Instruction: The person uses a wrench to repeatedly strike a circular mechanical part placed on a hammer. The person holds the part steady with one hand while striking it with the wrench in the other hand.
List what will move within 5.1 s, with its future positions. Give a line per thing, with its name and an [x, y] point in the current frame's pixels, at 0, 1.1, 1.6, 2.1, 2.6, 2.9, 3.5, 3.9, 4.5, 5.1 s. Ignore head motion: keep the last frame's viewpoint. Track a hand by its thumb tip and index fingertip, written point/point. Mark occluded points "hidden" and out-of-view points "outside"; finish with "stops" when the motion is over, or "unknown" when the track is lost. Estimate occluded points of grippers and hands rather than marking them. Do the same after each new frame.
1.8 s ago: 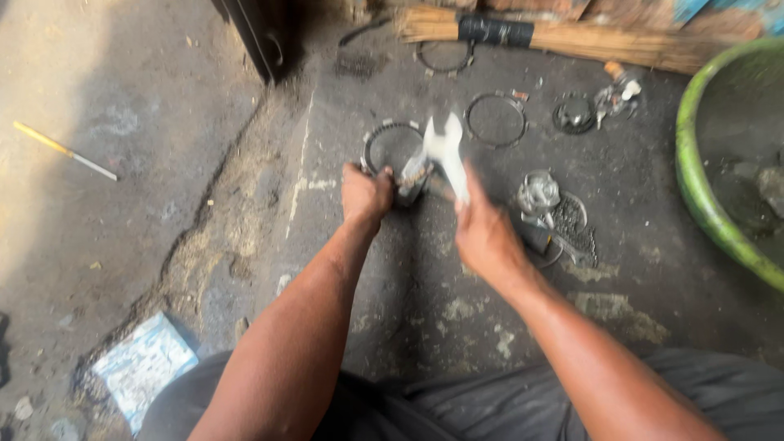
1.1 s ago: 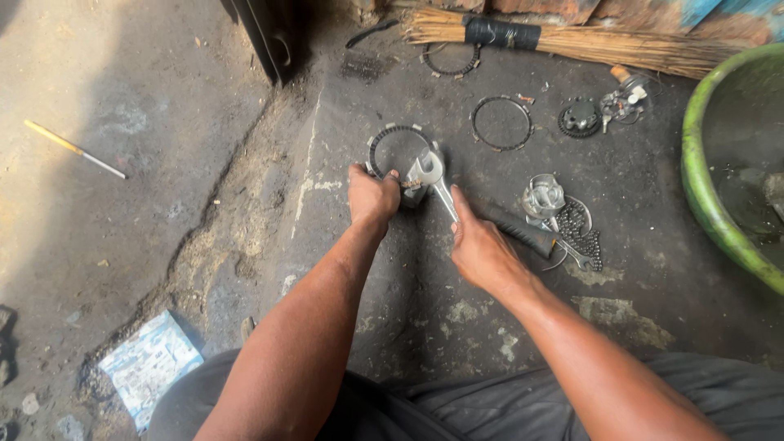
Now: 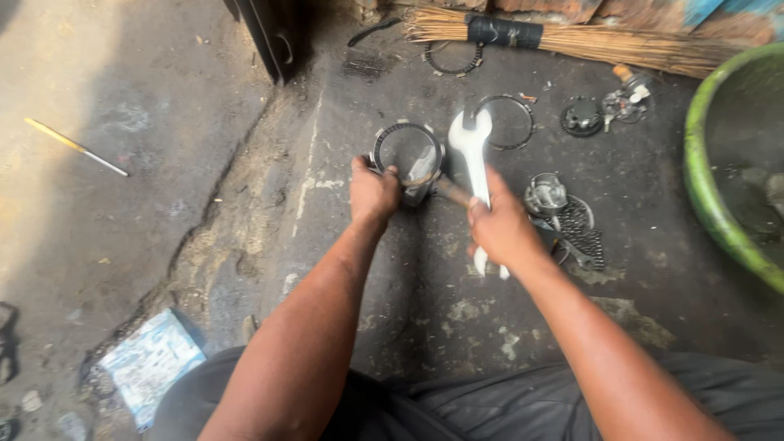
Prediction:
large silver open-end wrench: [478, 179] [475, 174] [468, 170] [450, 196] [466, 169] [457, 181] [450, 185] [445, 198] [463, 170] [457, 182]
left hand: [392, 165]/[367, 158] [400, 170]/[380, 167] [398, 172]/[376, 168] [398, 170]/[377, 170] [396, 171]/[370, 168] [396, 168]/[370, 165] [397, 170]/[377, 170] [396, 168]/[372, 167] stops
right hand: [475, 206]/[483, 166] [485, 211]/[488, 182] [477, 220]/[492, 181] [466, 233]/[469, 197] [476, 216]/[488, 173] [469, 221]/[477, 179] [468, 231]/[475, 186] [456, 230]/[460, 186] [468, 206]/[478, 159] [469, 226]/[474, 178]

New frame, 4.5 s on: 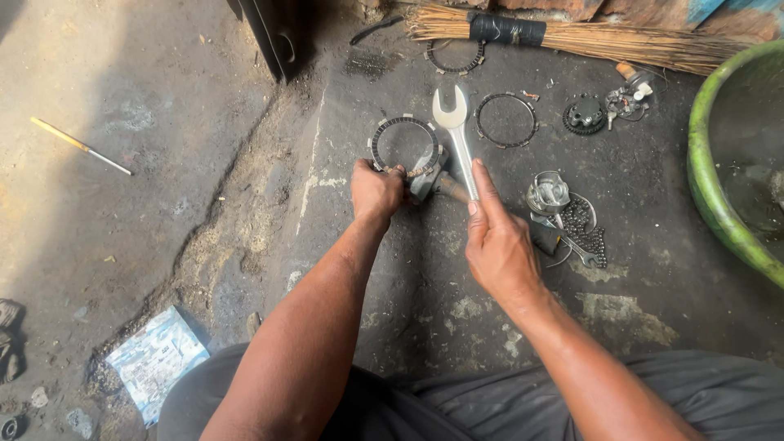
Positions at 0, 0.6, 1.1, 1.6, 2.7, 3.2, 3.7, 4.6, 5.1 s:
large silver open-end wrench: [466, 168] [459, 180] [467, 175] [454, 193] [456, 193] [479, 169] [460, 186] [468, 171] [472, 171]
right hand: [471, 204]/[481, 157] [471, 224]/[477, 176] [476, 216]/[487, 173] [463, 223]/[463, 171] [472, 233]/[475, 189] [484, 205]/[496, 162] [478, 231]/[482, 179] [483, 218]/[493, 177] [480, 206]/[496, 163]

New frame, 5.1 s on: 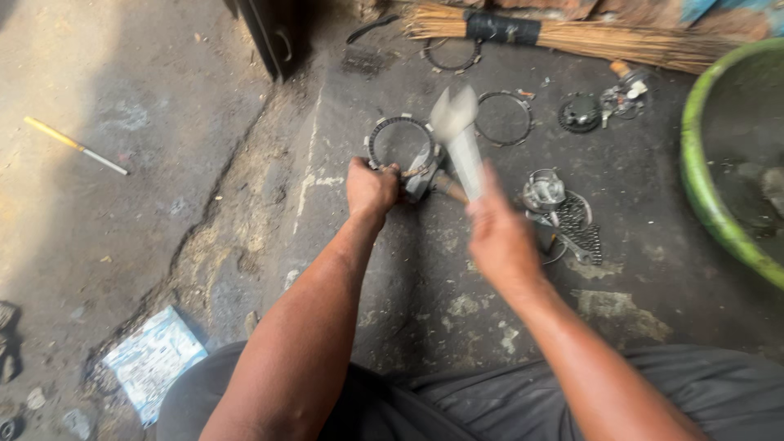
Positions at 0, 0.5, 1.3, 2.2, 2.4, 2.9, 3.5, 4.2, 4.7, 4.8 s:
large silver open-end wrench: [468, 169] [459, 178] [480, 163] [447, 190] [454, 174] [458, 172] [457, 178] [465, 167] [475, 158] [453, 183]
left hand: [394, 166]/[373, 165] [394, 164]/[368, 162] [395, 163]/[368, 161] [394, 165]/[366, 162] [394, 167]/[367, 166] [396, 165]/[364, 164] [396, 165]/[374, 164] [378, 153]/[383, 164] [373, 158]/[374, 168] [372, 157]/[377, 169]
right hand: [477, 204]/[492, 161] [472, 216]/[478, 175] [483, 203]/[497, 165] [463, 224]/[467, 186] [469, 212]/[481, 168] [469, 205]/[476, 163] [465, 207]/[470, 169] [478, 203]/[484, 167] [482, 195]/[495, 161] [467, 205]/[475, 170]

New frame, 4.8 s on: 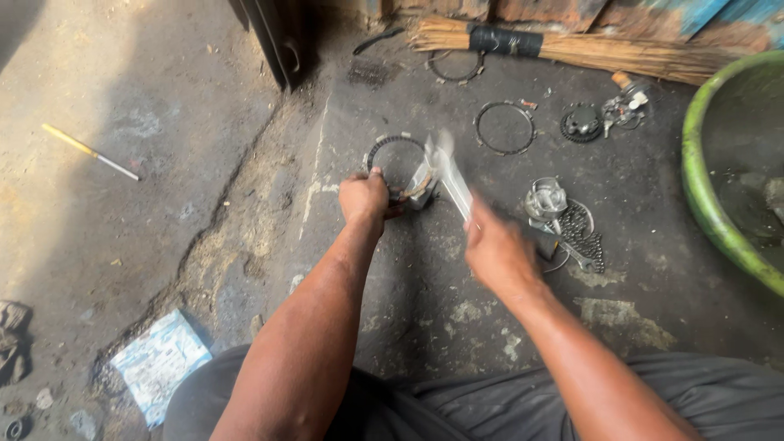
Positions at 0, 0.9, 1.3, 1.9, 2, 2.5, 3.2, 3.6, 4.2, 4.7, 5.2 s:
large silver open-end wrench: [457, 191] [478, 167] [460, 180] [481, 168] [462, 181] [463, 181] [469, 175] [459, 203] [528, 175] [506, 155] [488, 179]
tabbed clutch plate ring with copper patch: [399, 167] [401, 167] [400, 167] [399, 166] [399, 167] [397, 168] [399, 168] [398, 170] [463, 146] [429, 179] [395, 164]
left hand: [377, 165]/[381, 177] [377, 166]/[380, 175] [376, 167]/[380, 176] [375, 167]/[374, 176] [376, 166]/[377, 176] [373, 169]/[371, 178] [374, 167]/[368, 174] [373, 166]/[374, 175] [431, 154]/[441, 168] [410, 164]/[390, 146] [369, 155]/[376, 162]
right hand: [470, 213]/[478, 178] [482, 199]/[492, 165] [475, 218]/[482, 187] [487, 204]/[496, 168] [479, 219]/[486, 181] [486, 219]/[486, 182] [473, 201]/[481, 172] [475, 233]/[478, 212] [498, 185]/[508, 187] [474, 193]/[486, 172] [488, 204]/[476, 192]

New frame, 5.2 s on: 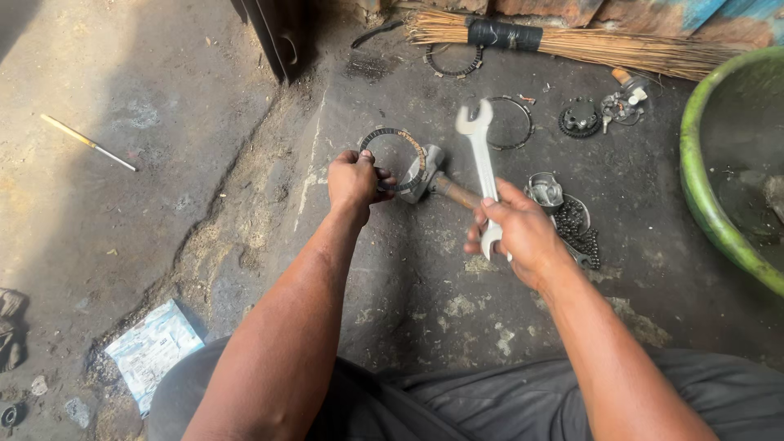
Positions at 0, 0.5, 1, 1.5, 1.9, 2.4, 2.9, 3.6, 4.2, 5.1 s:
large silver open-end wrench: [485, 174] [458, 188] [454, 187] [456, 188] [454, 189] [468, 157] [455, 176] [467, 158] [467, 157] [458, 169]
left hand: [367, 150]/[374, 157] [386, 170]/[375, 164] [414, 185]/[362, 170] [417, 181]/[370, 182] [420, 178]/[374, 182] [420, 183]/[374, 184] [421, 183]/[373, 190] stops
right hand: [485, 199]/[473, 187] [472, 217]/[468, 204] [465, 213]/[467, 199] [471, 214]/[473, 183] [472, 219]/[474, 189] [479, 193]/[488, 155] [467, 209]/[471, 173] [479, 205]/[494, 164] [476, 195]/[487, 154] [472, 205]/[479, 168]

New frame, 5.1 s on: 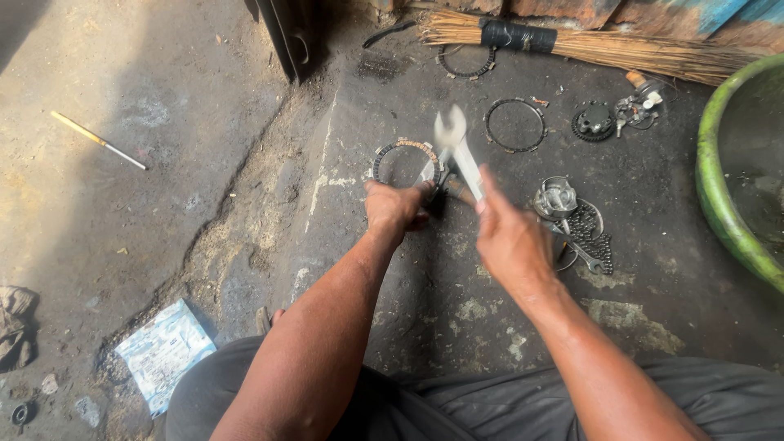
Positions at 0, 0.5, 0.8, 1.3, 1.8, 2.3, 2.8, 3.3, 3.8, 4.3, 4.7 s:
large silver open-end wrench: [469, 172] [467, 186] [461, 192] [476, 158] [460, 191] [476, 152] [475, 160] [461, 184] [477, 151] [461, 191] [465, 177]
left hand: [429, 184]/[378, 190] [428, 183]/[379, 190] [428, 182]/[378, 189] [432, 183]/[382, 189] [431, 181]/[382, 189] [429, 182]/[377, 187] [433, 185]/[380, 192] [433, 185]/[392, 199] stops
right hand: [483, 208]/[490, 170] [481, 222]/[486, 182] [471, 216]/[472, 178] [485, 201]/[499, 161] [469, 214]/[470, 174] [481, 188]/[491, 144] [487, 197]/[496, 157] [477, 217]/[479, 179] [484, 189]/[495, 146] [468, 213]/[470, 173] [478, 213]/[485, 175]

